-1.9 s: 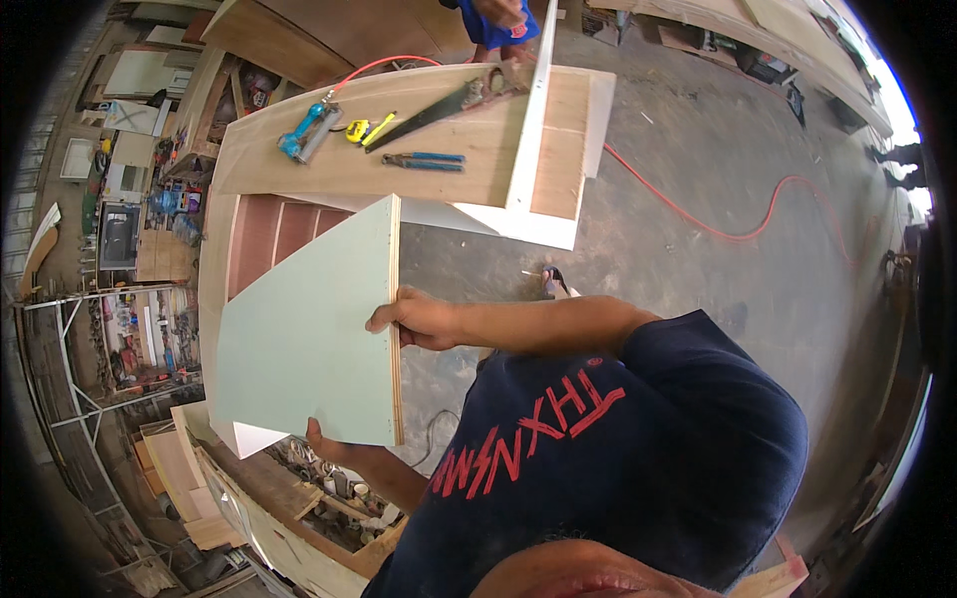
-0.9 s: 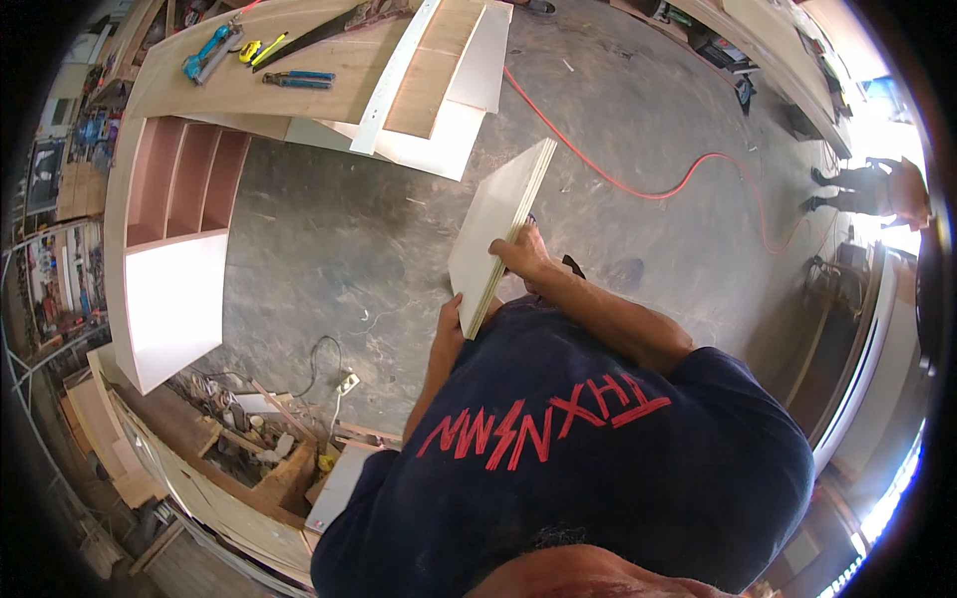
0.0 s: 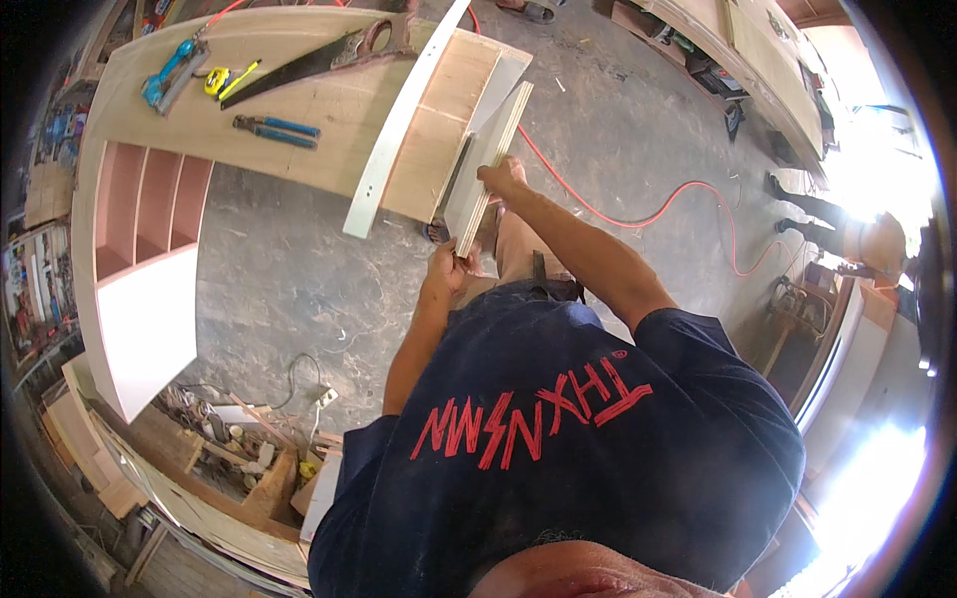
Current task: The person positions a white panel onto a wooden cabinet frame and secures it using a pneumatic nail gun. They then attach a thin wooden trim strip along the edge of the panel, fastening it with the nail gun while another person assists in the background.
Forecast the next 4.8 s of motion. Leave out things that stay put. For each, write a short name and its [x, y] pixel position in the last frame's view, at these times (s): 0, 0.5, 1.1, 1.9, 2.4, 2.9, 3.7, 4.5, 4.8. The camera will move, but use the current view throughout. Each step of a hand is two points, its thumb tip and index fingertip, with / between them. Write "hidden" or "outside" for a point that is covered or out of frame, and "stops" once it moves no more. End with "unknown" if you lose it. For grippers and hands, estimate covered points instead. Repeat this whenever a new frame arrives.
white-faced plywood panel: [484, 167] [474, 144] [473, 138] [471, 133] [468, 134] [467, 136] [474, 137] [471, 132] [464, 139]
left hand: [454, 235]/[469, 239] [436, 226]/[444, 220] [431, 222]/[442, 219] [432, 210]/[449, 218] [423, 216]/[434, 217] [422, 210]/[434, 213] [416, 199]/[430, 204] [426, 207]/[439, 209] [425, 204]/[441, 206]
right hand: [478, 173]/[483, 170] [463, 145]/[464, 146] [465, 128]/[466, 146] [464, 124]/[463, 146] [455, 128]/[457, 147] [455, 125]/[459, 142] [570, 144]/[577, 142] [504, 71]/[495, 46] [499, 81]/[483, 62]

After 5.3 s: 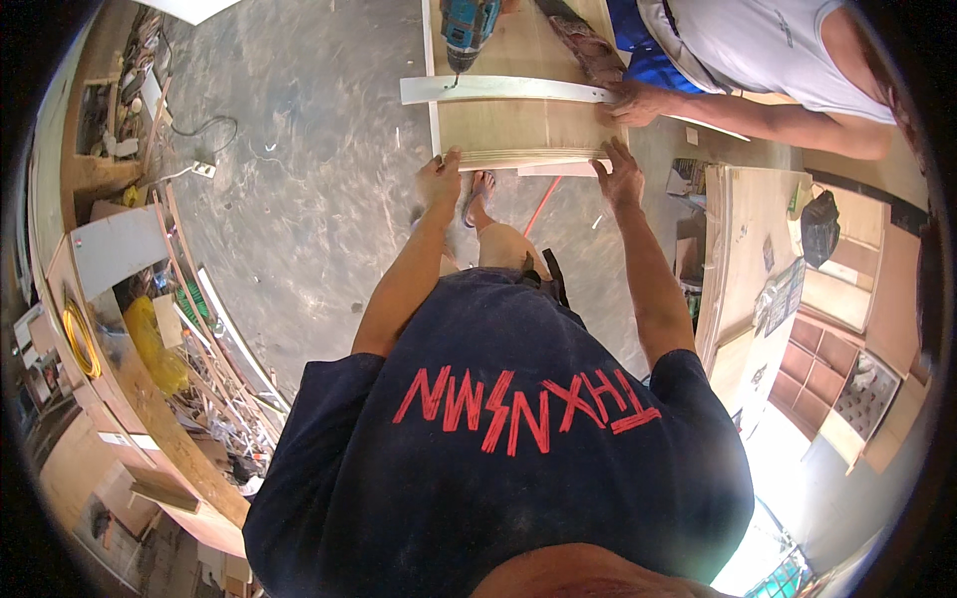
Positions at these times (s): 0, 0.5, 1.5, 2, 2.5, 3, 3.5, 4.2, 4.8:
right hand: [594, 161]/[606, 143] [596, 163]/[610, 147] [608, 163]/[622, 149] [561, 167]/[578, 166] [565, 144]/[551, 151] [560, 148]/[543, 151] [550, 147]/[538, 149] [560, 153]/[548, 156] [565, 156]/[552, 157]

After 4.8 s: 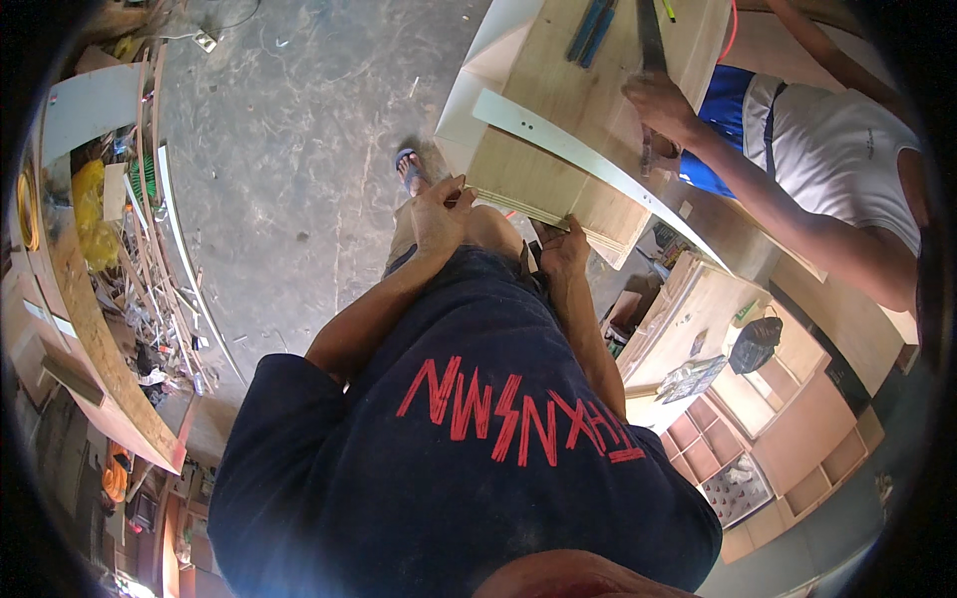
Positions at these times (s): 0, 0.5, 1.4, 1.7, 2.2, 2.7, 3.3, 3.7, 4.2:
teal pneumatic nail gun: hidden hidden [738, 314] [738, 314] [738, 314] [738, 314] [738, 314] [629, 378] [490, 401]
left hand: [470, 191]/[461, 180] [469, 192]/[465, 185] [461, 189]/[459, 189] [463, 192]/[443, 177] [510, 224]/[558, 176] [511, 207]/[574, 198] [512, 203]/[575, 203] stops
right hand: [573, 215]/[560, 208] [570, 214]/[556, 207] [559, 211]/[548, 204] [554, 209]/[543, 203] [539, 202]/[531, 198] [539, 207]/[526, 199] [595, 338]/[616, 325] [571, 317]/[575, 318] [403, 333]/[411, 336]

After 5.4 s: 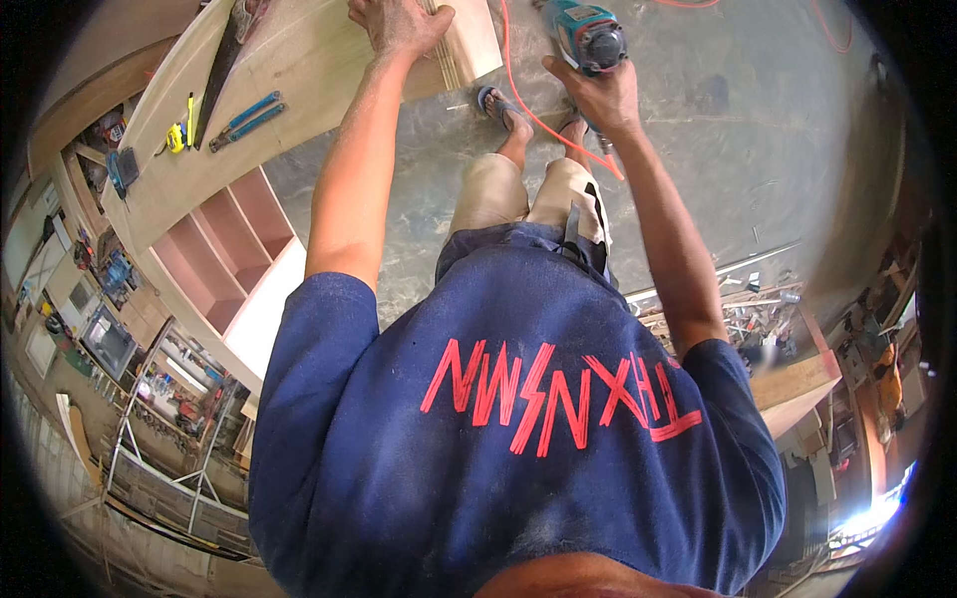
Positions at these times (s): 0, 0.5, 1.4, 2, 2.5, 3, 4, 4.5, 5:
white-faced plywood panel: [461, 33] [452, 30] [451, 30] [439, 26] outside [443, 27] [472, 41] [468, 44] [462, 48]
teal pneumatic nail gun: [583, 37] [473, 60] [478, 64] [502, 65] [483, 18] [514, 45] [547, 19] [537, 7] outside
left hand: [441, 7]/outside [448, 5]/outside [451, 7]/outside [440, 28]/[366, 6] [471, 103]/[445, 92] [462, 72]/[409, 77] [447, 54]/[427, 69] [451, 56]/[432, 73] [452, 59]/[432, 76]
right hand: [547, 68]/[569, 64] [449, 86]/[518, 67] [490, 74]/[509, 77] [533, 78]/[519, 74] [543, 51]/[541, 43] [537, 25]/[518, 2] stops

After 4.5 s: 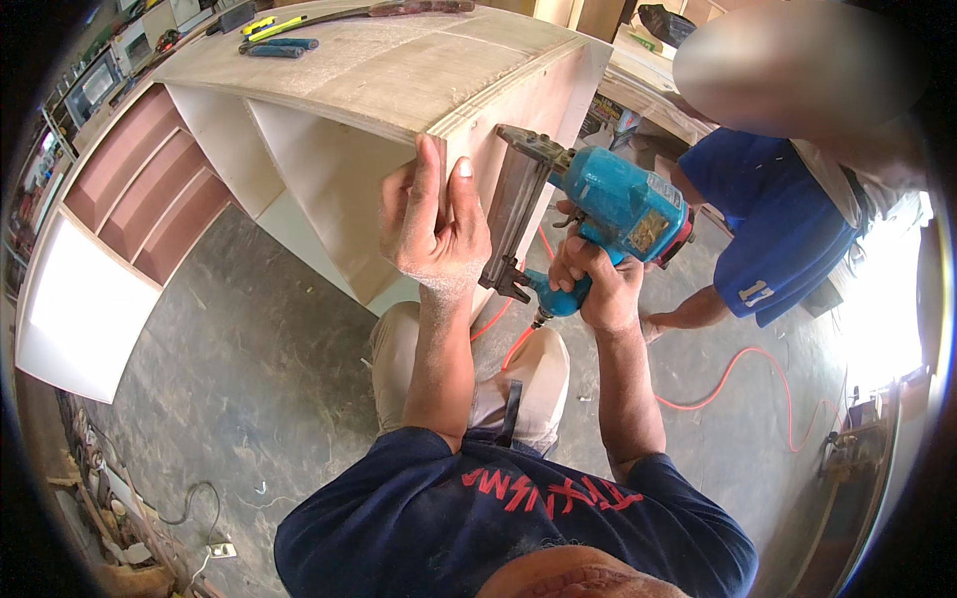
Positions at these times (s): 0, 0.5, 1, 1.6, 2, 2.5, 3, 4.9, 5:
white-faced plywood panel: [496, 157] [485, 152] [479, 149] [499, 242] [498, 207] [503, 169] [503, 220] hidden [496, 219]
teal pneumatic nail gun: [601, 212] [609, 190] [598, 177] [691, 199] [611, 329] [617, 333] [684, 320] [584, 406] [584, 406]
right hand: [569, 245]/[560, 209] [585, 224]/[576, 190] [584, 212]/[573, 179] [722, 275]/[710, 210] [622, 340]/[611, 310] [633, 351]/[626, 310] [697, 331]/[686, 300] [509, 420]/[516, 407] [512, 425]/[517, 411]

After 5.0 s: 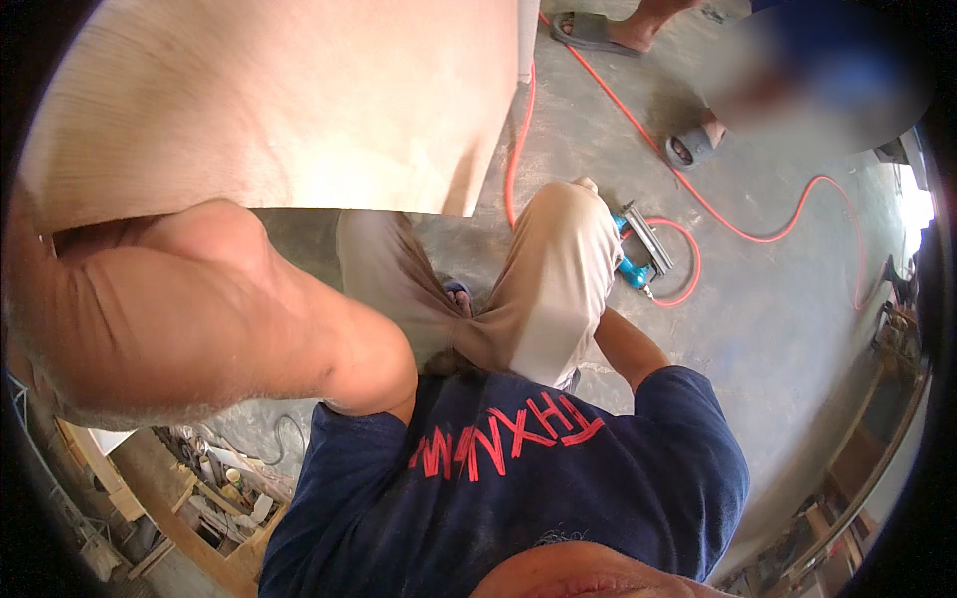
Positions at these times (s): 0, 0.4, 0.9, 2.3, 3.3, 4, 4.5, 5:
white-faced plywood panel: [299, 105] hidden hidden [136, 0] hidden hidden hidden hidden
teal pneumatic nail gun: [639, 250] [639, 250] [639, 250] [646, 256] [775, 204] [800, 186] [785, 168] [864, 192]
right hand: [562, 271]/[566, 253] [629, 247]/[637, 236] [621, 239]/[623, 235] [612, 266]/[621, 249] [749, 216]/[765, 209] [744, 205]/[777, 186] [716, 198]/[736, 174] [759, 203]/[753, 177]

